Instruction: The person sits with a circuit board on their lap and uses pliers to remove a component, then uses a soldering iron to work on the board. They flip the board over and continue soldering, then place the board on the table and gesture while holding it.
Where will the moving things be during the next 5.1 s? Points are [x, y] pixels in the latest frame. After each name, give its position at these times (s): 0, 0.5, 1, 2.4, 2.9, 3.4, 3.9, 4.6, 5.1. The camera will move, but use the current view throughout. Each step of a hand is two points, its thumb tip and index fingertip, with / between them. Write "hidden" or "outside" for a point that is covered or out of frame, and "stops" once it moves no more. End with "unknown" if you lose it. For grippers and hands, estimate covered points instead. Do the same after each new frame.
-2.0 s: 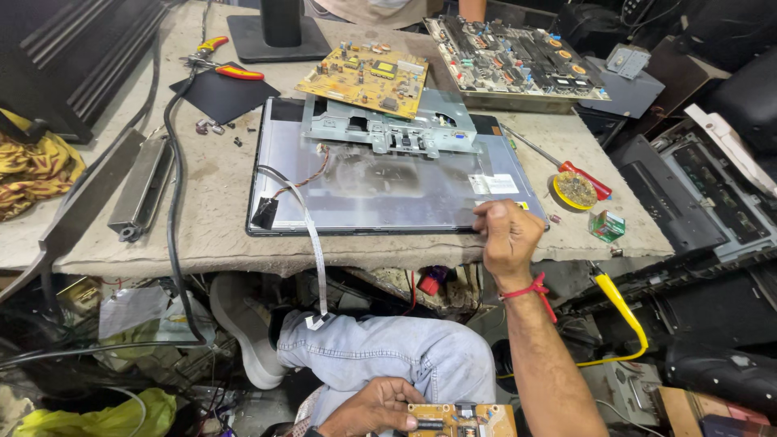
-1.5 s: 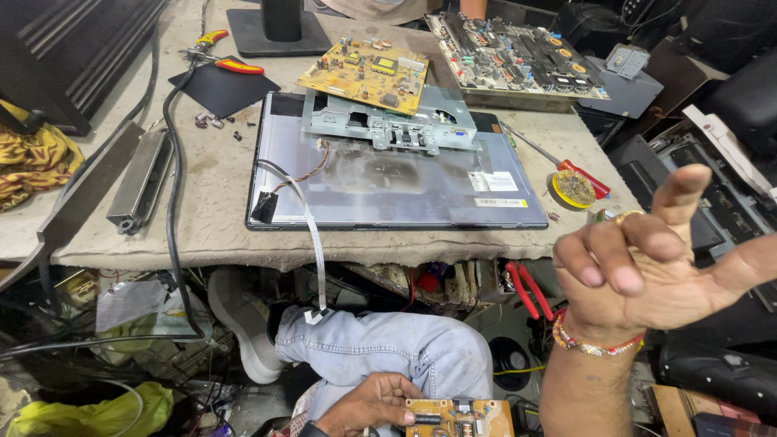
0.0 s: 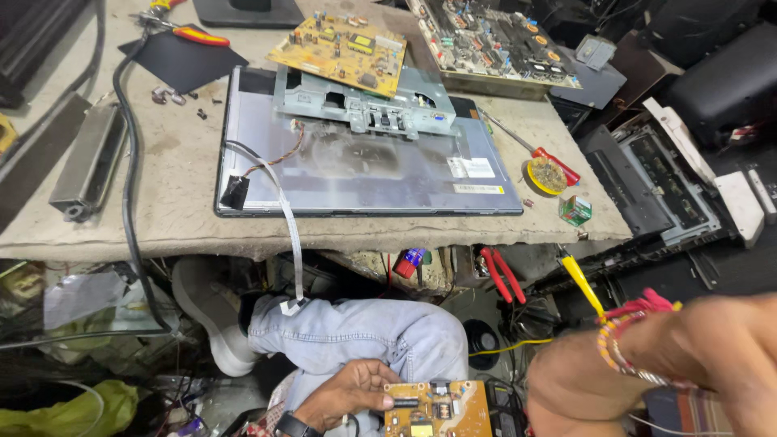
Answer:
orange power supply circuit board: [437, 413] [442, 406] [445, 413] [455, 407] [447, 406] [450, 420] [453, 425] stops
left hand: [390, 406]/[398, 389] [393, 405]/[404, 387] [390, 418]/[407, 403] [400, 425]/[406, 412] [394, 419]/[397, 406] [400, 426]/[401, 408] stops
right hand: [745, 231]/outside [469, 229]/[556, 174] [463, 207]/[504, 171] [767, 197]/[619, 84] [496, 178]/[515, 151] [467, 170]/[487, 146] [470, 167]/[486, 148] stops

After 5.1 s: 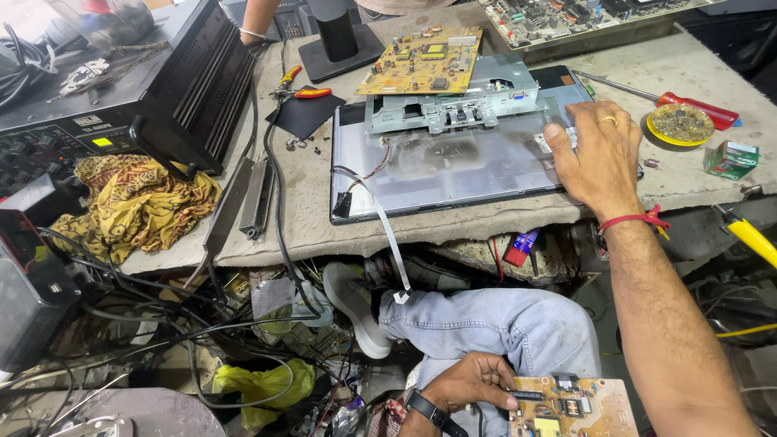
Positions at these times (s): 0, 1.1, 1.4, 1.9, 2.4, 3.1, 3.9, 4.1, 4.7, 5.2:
orange power supply circuit board: [572, 412] [571, 411] [570, 412] [570, 411] [570, 411] [569, 411] [568, 412] [568, 413] [572, 410] [565, 374]
left hand: [512, 402]/[511, 386] [511, 399]/[513, 387] [511, 399]/[515, 388] [510, 397]/[515, 386] [511, 397]/[514, 387] [510, 397]/[512, 386] [510, 394]/[514, 382] [514, 396]/[514, 382] [522, 400]/[514, 384] [498, 359]/[486, 322]
right hand: [548, 130]/[570, 109] [552, 127]/[568, 112] [551, 128]/[567, 113] [551, 126]/[566, 113] [551, 126]/[566, 113] [552, 126]/[568, 112] [556, 123]/[569, 111] [598, 150]/[603, 141] [652, 391]/[637, 381] [644, 365]/[611, 352]

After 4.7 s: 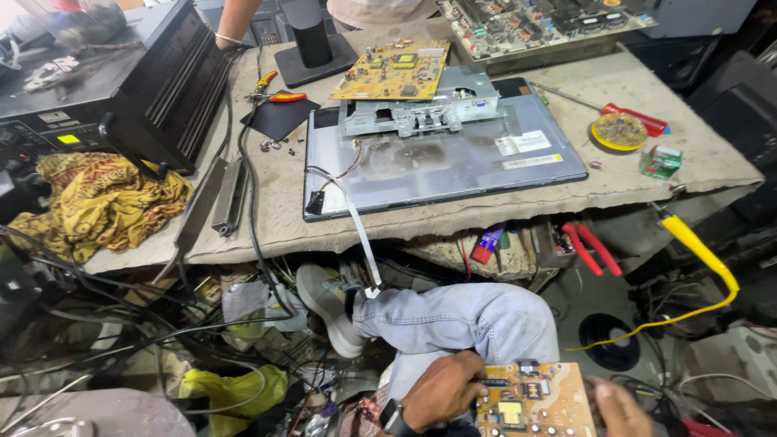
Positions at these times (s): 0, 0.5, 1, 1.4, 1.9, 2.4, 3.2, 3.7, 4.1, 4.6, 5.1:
orange power supply circuit board: [533, 403] [524, 364] [473, 306] [474, 293] [475, 292] [477, 293] [498, 284] [503, 296] [499, 290] [477, 297] [479, 292]
left hand: [486, 392]/[479, 378] [463, 351]/[452, 317] [404, 343]/[397, 305] [429, 343]/[431, 327] [431, 345]/[432, 326] [438, 346]/[439, 324] [431, 332]/[430, 320] [427, 331]/[430, 325] [431, 334]/[426, 323] [439, 342]/[424, 298] [448, 356]/[424, 294]
right hand: [604, 383]/[591, 376] [593, 354]/[565, 344] [549, 296]/[518, 280] [543, 299]/[516, 286] [543, 298]/[518, 280] [549, 291]/[523, 272] [575, 297]/[544, 278] [576, 301]/[548, 307] [572, 302]/[558, 318] [486, 345]/[512, 289] [490, 342]/[519, 278]

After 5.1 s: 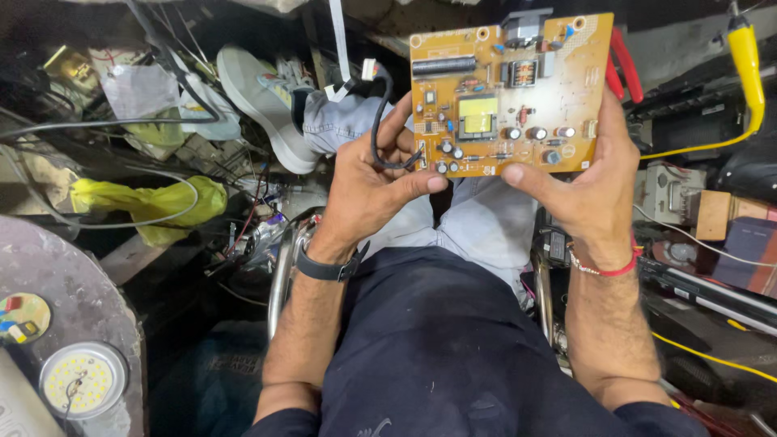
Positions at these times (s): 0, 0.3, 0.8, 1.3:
orange power supply circuit board: [507, 97] [512, 101] [509, 110] [520, 111]
left hand: [444, 185]/[418, 96] [453, 188]/[430, 107] [455, 193]/[432, 123] [459, 190]/[435, 125]
right hand: [507, 170]/[568, 83] [506, 166]/[581, 71] [505, 165]/[592, 71] [514, 164]/[590, 86]

